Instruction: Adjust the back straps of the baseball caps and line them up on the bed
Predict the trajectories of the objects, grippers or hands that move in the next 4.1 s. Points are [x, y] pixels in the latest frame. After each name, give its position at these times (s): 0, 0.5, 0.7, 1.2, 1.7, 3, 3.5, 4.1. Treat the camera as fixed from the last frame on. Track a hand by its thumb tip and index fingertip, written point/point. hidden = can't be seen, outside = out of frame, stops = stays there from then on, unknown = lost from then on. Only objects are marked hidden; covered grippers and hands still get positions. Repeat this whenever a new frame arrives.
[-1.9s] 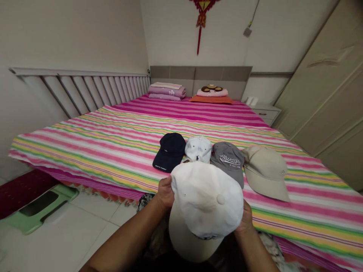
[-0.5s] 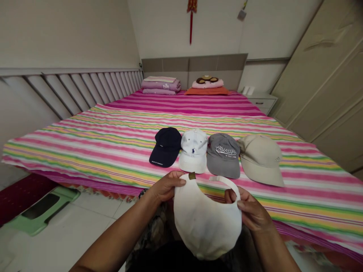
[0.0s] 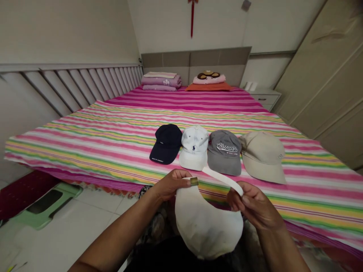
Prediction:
white CK baseball cap: [208, 219] [209, 222] [206, 222] [205, 220] [203, 220] [202, 218] stops
left hand: [192, 183]/[192, 183] [198, 180]/[199, 183] [197, 182]/[200, 183] [197, 183]/[199, 184] [199, 185]/[201, 186] [203, 183]/[201, 179] [202, 193]/[200, 181] [202, 187]/[199, 182]
right hand: [242, 197]/[235, 195] [230, 181]/[226, 188] [218, 186]/[226, 202] [214, 186]/[217, 198] [213, 190]/[212, 197] [209, 183]/[212, 191] [206, 183]/[208, 190] [206, 182]/[207, 186]

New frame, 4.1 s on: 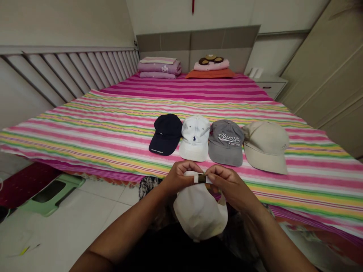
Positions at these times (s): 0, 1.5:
left hand: [203, 178]/[200, 173] [189, 175]/[184, 175]
right hand: [208, 174]/[208, 177] [204, 183]/[198, 179]

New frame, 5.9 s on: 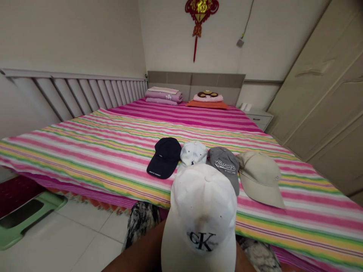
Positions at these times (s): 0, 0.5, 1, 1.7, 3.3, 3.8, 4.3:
white CK baseball cap: hidden [208, 218] [160, 181] [133, 150] [135, 158] stops

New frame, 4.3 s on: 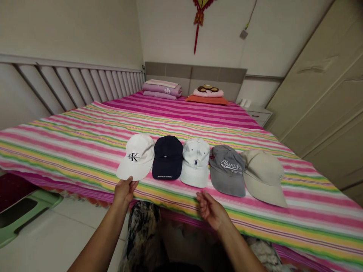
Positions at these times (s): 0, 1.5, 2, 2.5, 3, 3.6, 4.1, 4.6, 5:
white CK baseball cap: [137, 157] [139, 158] [139, 158] [139, 158] [139, 158] [139, 158] [135, 153] [185, 198] [200, 233]
left hand: [133, 177]/[130, 177] [172, 230]/[175, 233] [167, 211]/[169, 213] [159, 210]/[152, 187] [157, 202]/[146, 179] [151, 191]/[146, 194] [136, 174]/[132, 165] [164, 210]/[169, 202] [183, 202]/[192, 194]
right hand: [203, 189]/[202, 192] [182, 223]/[182, 228] [213, 226]/[219, 237] [243, 224]/[278, 213] [246, 226]/[244, 222] [211, 221]/[218, 240] unknown

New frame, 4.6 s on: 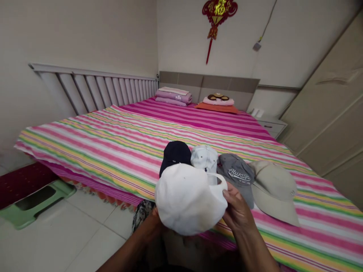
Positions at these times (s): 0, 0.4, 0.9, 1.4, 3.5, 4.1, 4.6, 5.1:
white CK baseball cap: [190, 199] [203, 232] [209, 252] [206, 255] [156, 158] [159, 165] stops
navy baseball cap: [176, 155] [176, 155] [176, 155] [176, 155] [185, 182] [192, 234] [204, 247] [205, 256]
left hand: [169, 210]/[174, 203] [187, 202]/[196, 197] [199, 209]/[206, 203] [201, 215]/[202, 212] [154, 161]/[159, 160] [181, 210]/[193, 198] [192, 215]/[200, 210] [199, 215]/[197, 212]
right hand: [225, 189]/[217, 182] [226, 209]/[224, 203] [219, 214]/[220, 220] [212, 212]/[214, 221] [199, 215]/[198, 214] [209, 208]/[205, 212] [214, 205]/[214, 215] [214, 209]/[218, 218]

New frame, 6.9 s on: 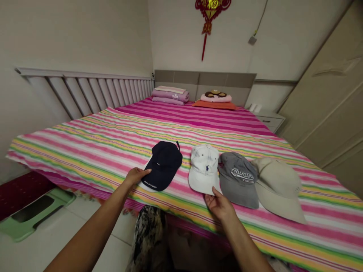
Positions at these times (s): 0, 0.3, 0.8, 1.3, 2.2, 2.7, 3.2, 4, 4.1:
pale blue polo baseball cap: [205, 169] [202, 171] [212, 219] [200, 220] [219, 268] [215, 264] [197, 247] [177, 237] [178, 235]
left hand: [152, 171]/[142, 175] [153, 170]/[141, 175] [158, 172]/[152, 169] [184, 184]/[188, 185] [212, 216]/[215, 215] [214, 221]/[210, 218] [189, 195]/[188, 202] [168, 192]/[169, 196] [165, 190]/[167, 194]
right hand: [210, 187]/[213, 185] [212, 193]/[215, 189] [230, 227]/[220, 210] [228, 240]/[219, 232] [228, 222]/[221, 214] [223, 214]/[225, 222] [222, 193]/[227, 203] [198, 183]/[202, 191] [202, 179]/[205, 188]

